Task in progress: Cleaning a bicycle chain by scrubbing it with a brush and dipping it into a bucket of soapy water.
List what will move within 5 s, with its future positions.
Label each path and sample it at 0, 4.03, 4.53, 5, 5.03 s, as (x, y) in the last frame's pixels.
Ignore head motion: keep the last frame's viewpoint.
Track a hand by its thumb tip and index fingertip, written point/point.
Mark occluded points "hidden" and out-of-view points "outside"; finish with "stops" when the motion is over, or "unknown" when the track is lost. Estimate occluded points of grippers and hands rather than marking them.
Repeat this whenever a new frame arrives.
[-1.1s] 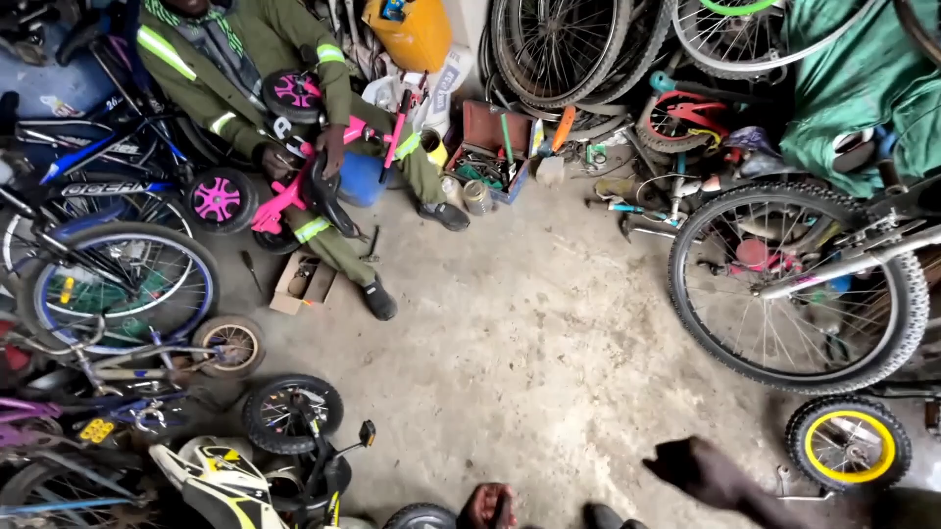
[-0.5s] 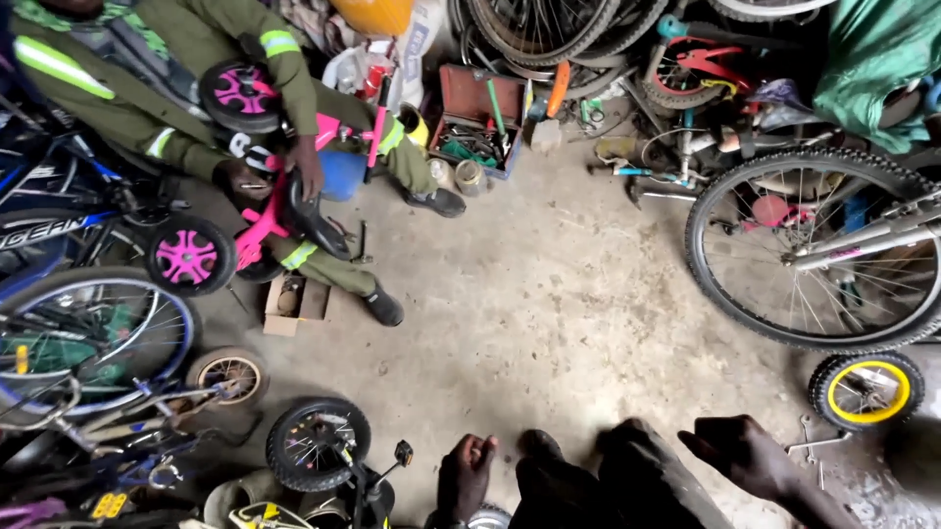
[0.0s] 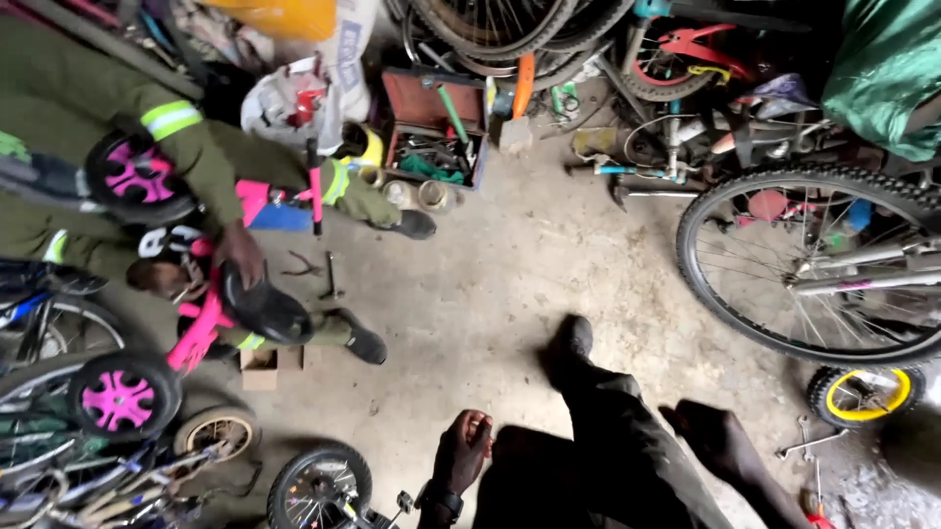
short worn wire brush: hidden hidden (532, 423) (579, 304) (585, 294)

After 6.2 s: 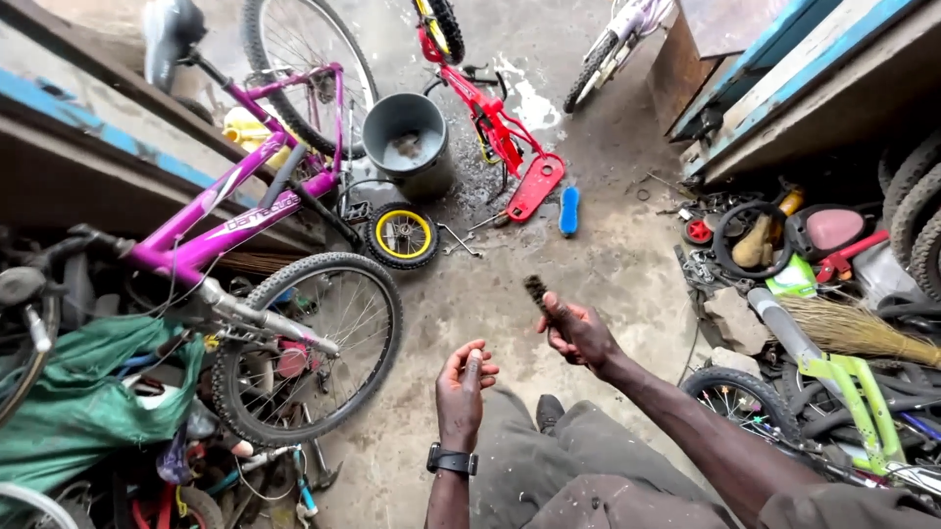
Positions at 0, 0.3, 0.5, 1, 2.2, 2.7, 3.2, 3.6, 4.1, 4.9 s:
short worn wire brush: (541, 298) (515, 234) (510, 223) (472, 213) (432, 180) (400, 230) (368, 279) (422, 324) (443, 348) hidden
long grey-handled wire brush: hidden hidden hidden hidden hidden hidden hidden (463, 352) (463, 352) (427, 320)
left hand: (473, 355)/(481, 343) (472, 273)/(479, 270) (483, 246)/(487, 247) (480, 226)/(476, 221) (464, 212)/(467, 213) (420, 217)/(421, 218) (407, 258)/(407, 265) (456, 270)/(447, 275) (462, 360)/(447, 369) (451, 322)/(442, 322)
right hand: (549, 299)/(538, 330) (527, 230)/(516, 256) (510, 226)/(506, 243) (473, 221)/(472, 221) (439, 185)/(433, 182) unknown

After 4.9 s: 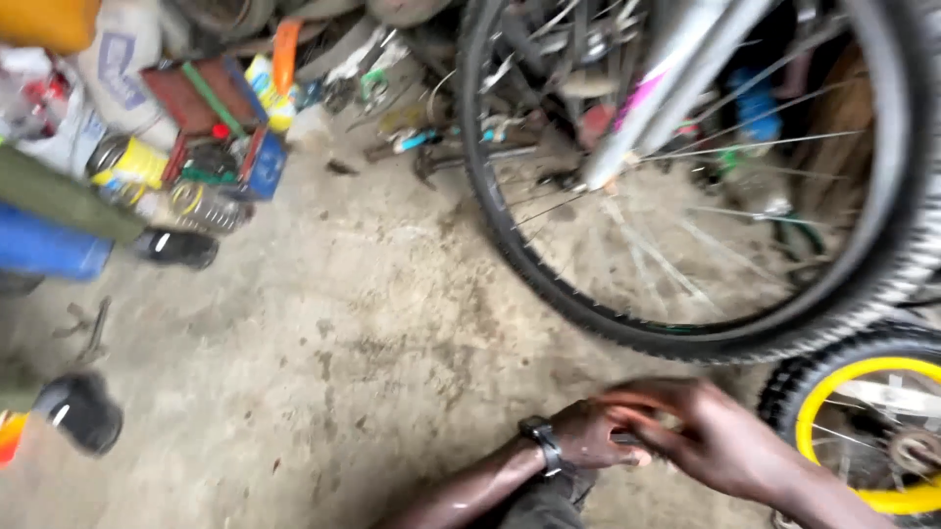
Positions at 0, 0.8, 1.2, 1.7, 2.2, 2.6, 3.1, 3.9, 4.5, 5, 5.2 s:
long grey-handled wire brush: (625, 436) hidden hidden outside hidden outside outside outside outside outside outside
right hand: (634, 424)/(607, 400) outside outside outside outside outside outside outside outside outside outside

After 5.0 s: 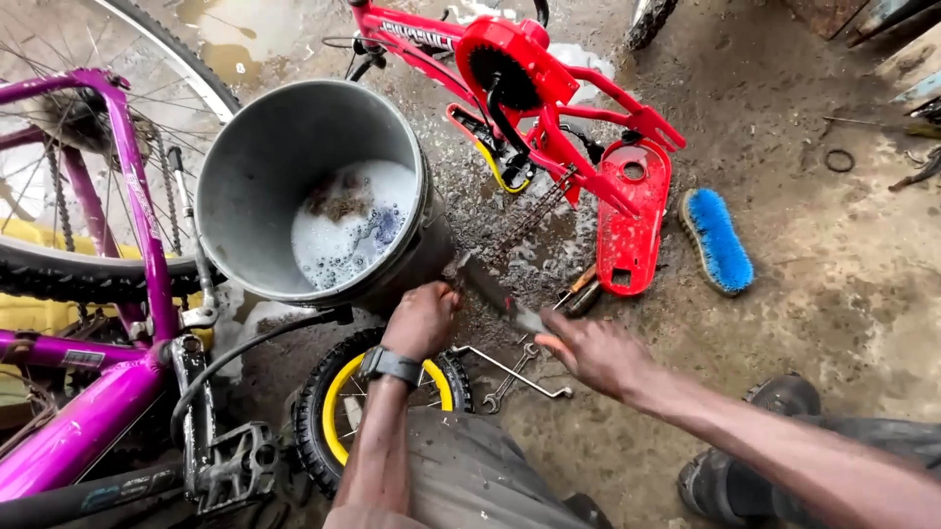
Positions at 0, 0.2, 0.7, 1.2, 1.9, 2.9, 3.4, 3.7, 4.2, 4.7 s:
long grey-handled wire brush: (512, 306) (534, 282) (542, 252) (565, 224) (541, 237) hidden hidden hidden (511, 209) (441, 296)
rusty bicycle chain: (522, 231) (529, 231) (531, 235) (525, 251) (489, 265) hidden hidden hidden (519, 177) (567, 212)
left hand: (460, 299)/(462, 313) (466, 299)/(468, 307) (466, 308)/(469, 320) (460, 314)/(464, 321) (423, 333)/(424, 330) (513, 194)/(510, 171) (502, 184)/(494, 178) (501, 206)/(494, 200) (463, 223)/(445, 245) (427, 301)/(433, 315)
right hand: (559, 310)/(551, 302) (558, 326)/(562, 298) (564, 307)/(571, 290) (593, 265)/(599, 245) (556, 292)/(557, 276) unknown

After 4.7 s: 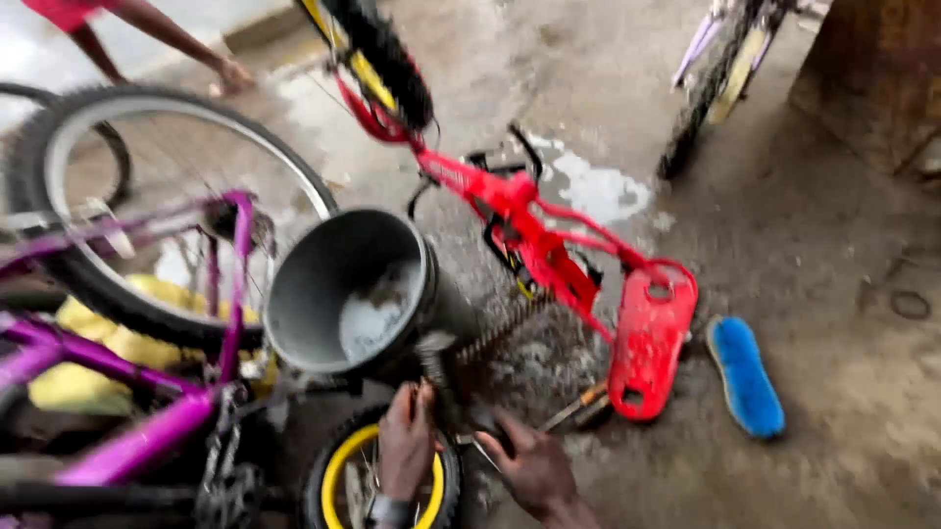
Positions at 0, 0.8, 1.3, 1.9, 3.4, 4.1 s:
long grey-handled wire brush: (451, 394) (509, 359) (499, 381) (518, 375) (566, 424) (516, 419)
rusty bicycle chain: (497, 332) (489, 358) (469, 403) (476, 416) (492, 399) (474, 413)
left hand: (427, 392)/(433, 407) (434, 432)/(444, 433) (434, 449)/(439, 452) (433, 467)/(437, 495) (417, 451)/(425, 493) (425, 458)/(424, 507)
right hand: (483, 442)/(495, 414) (534, 420)/(549, 391) (517, 427)/(529, 419) (518, 424)/(537, 411) (558, 461)/(557, 468) (520, 474)/(552, 468)

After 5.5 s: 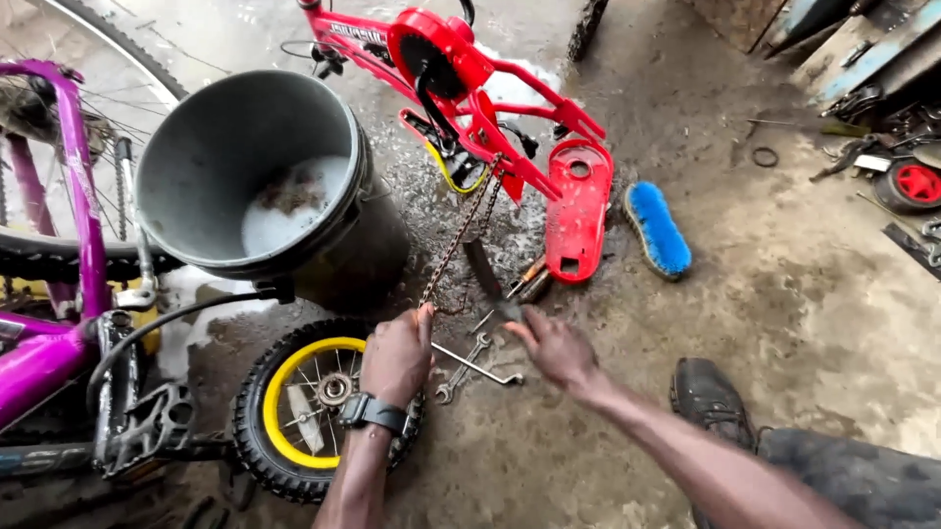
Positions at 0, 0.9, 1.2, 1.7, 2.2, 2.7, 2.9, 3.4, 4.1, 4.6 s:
long grey-handled wire brush: (493, 288) (550, 243) (540, 246) (551, 234) (543, 268) (533, 313) (520, 316) (518, 316) (547, 215) (550, 233)
rusty bicycle chain: (460, 240) (499, 255) (500, 260) (486, 287) (484, 265) (489, 266) (488, 257) (483, 255) (480, 276) (472, 271)
left hand: (432, 306)/(425, 354) (506, 343)/(505, 338) (513, 326)/(511, 337) (474, 366)/(492, 396) (469, 362)/(491, 386) (456, 361)/(480, 374) (447, 363)/(465, 374) (445, 353)/(458, 378) (444, 356)/(456, 387) (430, 357)/(449, 377)
right hand: (507, 329)/(522, 315) (565, 278)/(571, 288) (575, 268)/(596, 250) (589, 254)/(610, 233) (589, 280)/(601, 259) (581, 326)/(592, 301) (572, 328)/(577, 309) (575, 334)/(584, 309) (576, 240)/(595, 225) (583, 258)/(595, 237)

